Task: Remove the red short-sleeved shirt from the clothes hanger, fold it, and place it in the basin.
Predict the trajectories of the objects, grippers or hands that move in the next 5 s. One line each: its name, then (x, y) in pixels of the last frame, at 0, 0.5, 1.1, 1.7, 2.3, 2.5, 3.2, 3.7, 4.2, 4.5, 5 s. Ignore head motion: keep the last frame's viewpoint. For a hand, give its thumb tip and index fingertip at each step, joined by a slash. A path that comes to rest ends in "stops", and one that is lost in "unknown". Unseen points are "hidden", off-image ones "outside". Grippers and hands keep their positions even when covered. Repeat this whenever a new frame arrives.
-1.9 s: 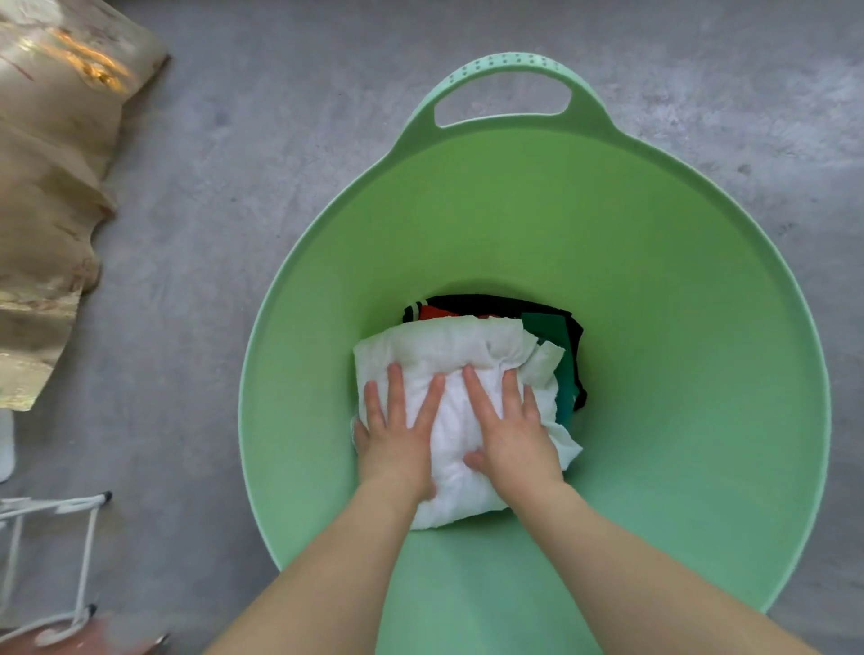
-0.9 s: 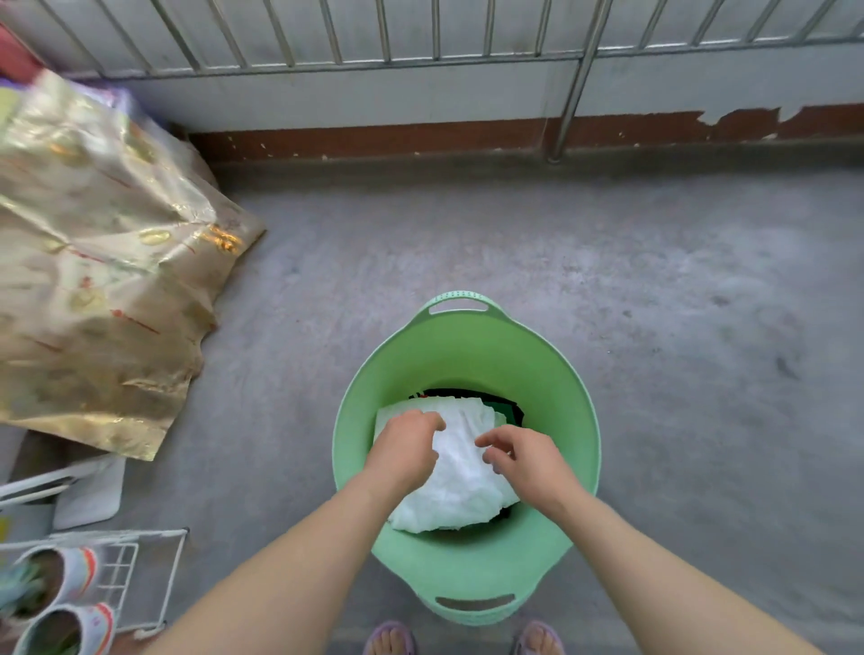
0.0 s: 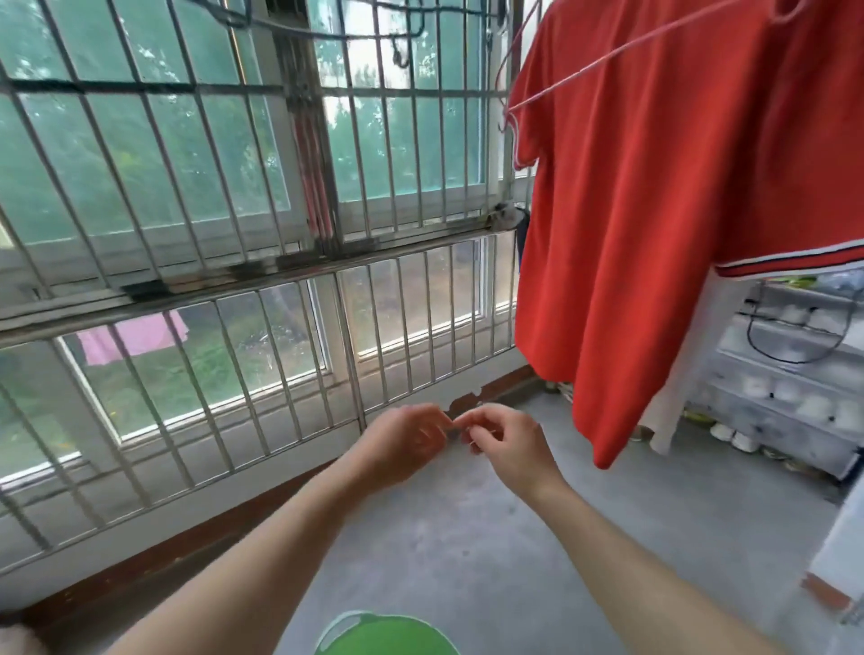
red short-sleeved shirt: (661, 189) (661, 189) (666, 221) (568, 253) (598, 248) (605, 262) (627, 255) (512, 268) (529, 320) (547, 315) (508, 327)
left hand: (440, 445)/(453, 433) (547, 246)/(565, 228) outside outside outside outside outside (544, 27)/outside (521, 100)/(560, 84) (530, 99)/(578, 79) (464, 113)/(502, 105)
right hand: (475, 431)/(455, 428) (643, 149)/(612, 133) outside outside outside outside outside outside (617, 84)/(595, 68) (586, 85)/(619, 113) (605, 65)/(545, 88)

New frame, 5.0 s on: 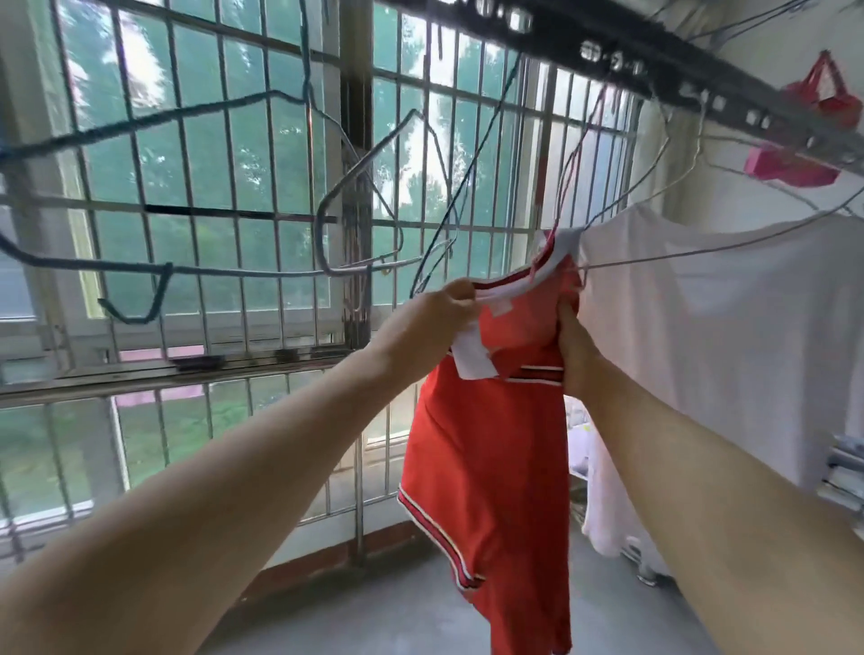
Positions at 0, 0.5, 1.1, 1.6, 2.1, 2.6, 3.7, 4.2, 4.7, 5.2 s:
red short-sleeved shirt: (497, 452) (445, 438) (339, 529) (199, 651) outside outside outside outside outside outside
left hand: (449, 328)/(476, 324) (421, 302)/(421, 288) (314, 414)/(333, 397) (64, 541)/(89, 528) (102, 603)/(46, 616) (154, 644)/(177, 606) (76, 597)/(88, 591) (87, 627)/(106, 626) (77, 622)/outside outside
right hand: (560, 292)/(515, 304) (486, 307)/(460, 316) (422, 429)/(404, 401) (246, 488)/(245, 476) (190, 481)/(195, 490) (250, 470)/(251, 473) (265, 499)/(275, 489) (293, 599)/(266, 628) (228, 565)/(251, 575) (282, 583)/(295, 594)

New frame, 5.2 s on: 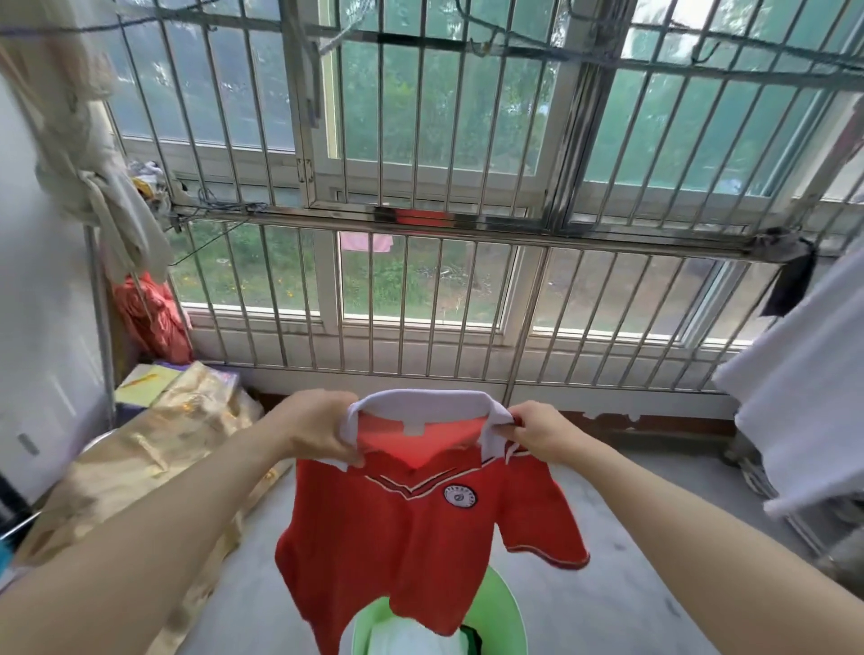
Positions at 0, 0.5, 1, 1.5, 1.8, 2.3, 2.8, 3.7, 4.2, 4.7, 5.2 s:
red short-sleeved shirt: (412, 513) (425, 511) (408, 497) (412, 487) (419, 480) (408, 510) (412, 508) (421, 493) (408, 494) (423, 497) (425, 469)
left hand: (362, 457)/(353, 423) (323, 415)/(322, 418) (315, 421)/(323, 418) (345, 439)/(343, 416) (350, 427)/(351, 421) (356, 409)/(356, 418) (400, 422)/(408, 419) (419, 424)/(429, 388) (413, 414)/(414, 388) (422, 426)/(414, 396) (391, 455)/(413, 445)
right hand: (492, 426)/(500, 439) (499, 413)/(508, 436) (494, 425)/(478, 419) (478, 427)/(479, 420) (486, 396)/(495, 406) (466, 412)/(473, 416) (430, 417)/(431, 412) (438, 421)/(421, 406) (438, 411)/(432, 392) (435, 393)/(432, 376) (472, 362)/(471, 353)

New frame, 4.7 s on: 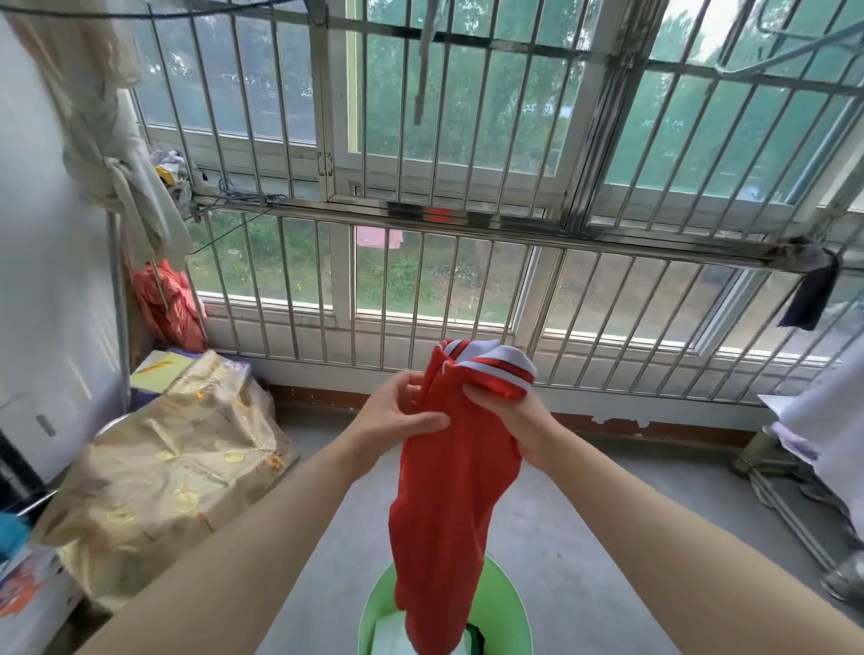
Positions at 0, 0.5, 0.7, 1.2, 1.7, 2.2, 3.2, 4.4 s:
red short-sleeved shirt: (448, 493) (449, 465) (456, 468) (451, 513) (471, 481) (467, 505) (460, 507) (469, 489)
left hand: (449, 423)/(440, 392) (414, 450)/(436, 441) (446, 435)/(458, 429) (437, 412)/(450, 410) (426, 410)/(438, 411) (421, 397)/(431, 410) (432, 421)/(440, 379) (441, 417)/(445, 387)
right hand: (463, 390)/(459, 373) (500, 361)/(498, 351) (526, 343)/(506, 367) (491, 442)/(515, 405) (520, 418)/(514, 386) (515, 414)/(518, 403) (504, 435)/(515, 384) (502, 439)/(510, 423)

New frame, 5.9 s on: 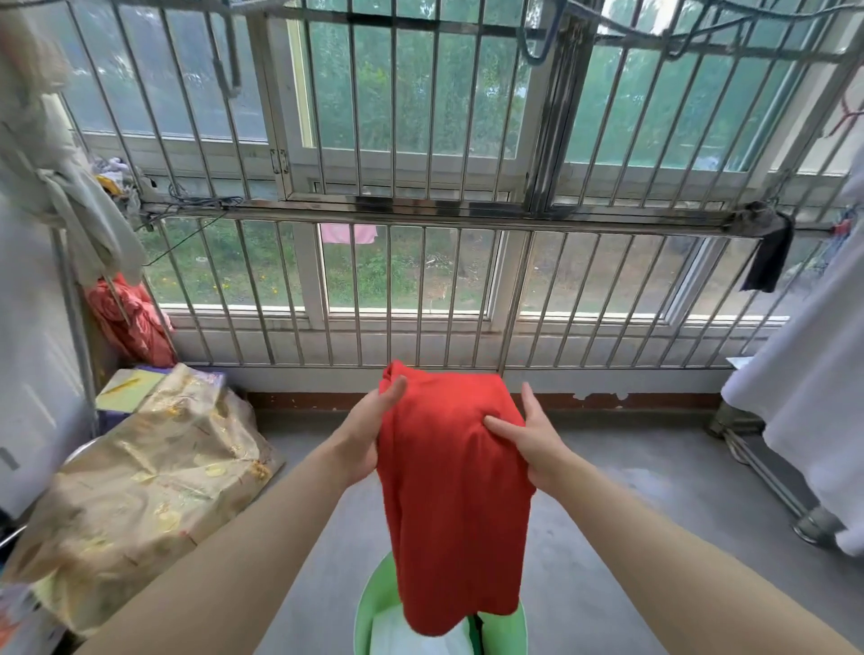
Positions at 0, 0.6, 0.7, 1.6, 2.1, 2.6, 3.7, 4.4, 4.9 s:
red short-sleeved shirt: (455, 493) (449, 502) (443, 501) (455, 532) (454, 571) (452, 628) (413, 642) (414, 653) (416, 654)
left hand: (416, 385)/(420, 387) (421, 466)/(433, 408) (399, 463)/(430, 418) (408, 472)/(424, 437) (421, 540)/(423, 525) (416, 595)/(430, 589) outside outside/(403, 624) outside/(395, 630)
right hand: (480, 420)/(516, 384) (477, 474)/(467, 403) (484, 483)/(468, 416) (488, 475)/(476, 469) (494, 525)/(495, 517) (481, 604)/(471, 595) outside outside/(423, 632) (457, 644)/(450, 620)

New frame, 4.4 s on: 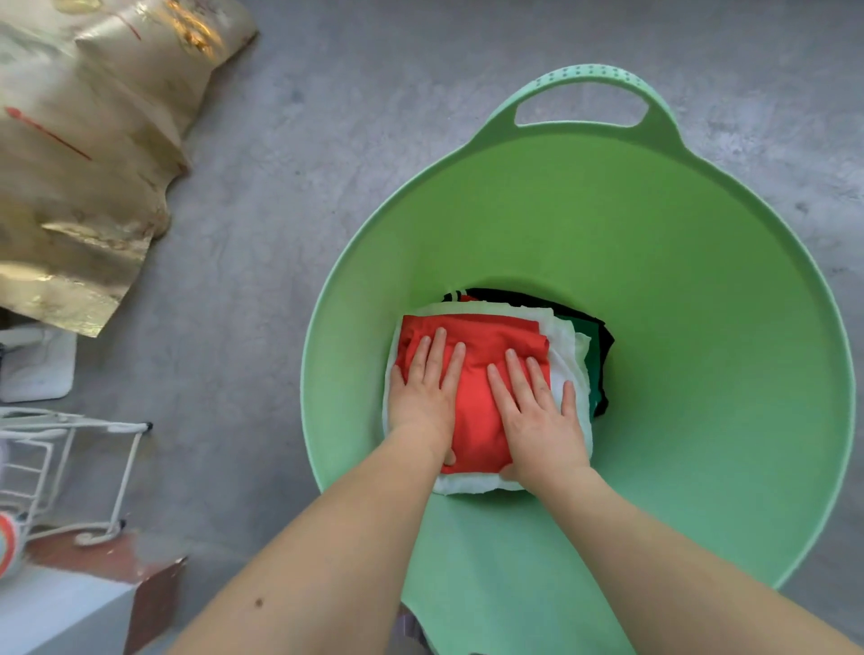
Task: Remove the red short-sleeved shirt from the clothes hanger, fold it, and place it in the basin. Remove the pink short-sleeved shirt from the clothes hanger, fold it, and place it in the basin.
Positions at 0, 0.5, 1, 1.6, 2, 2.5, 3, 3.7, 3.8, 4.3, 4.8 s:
red short-sleeved shirt: (473, 389) (475, 410) (475, 410) (475, 410) hidden hidden hidden hidden hidden hidden hidden
left hand: (452, 454)/(455, 337) (408, 429)/(423, 365) unknown
right hand: (503, 460)/(498, 358) (607, 453)/(591, 382) unknown

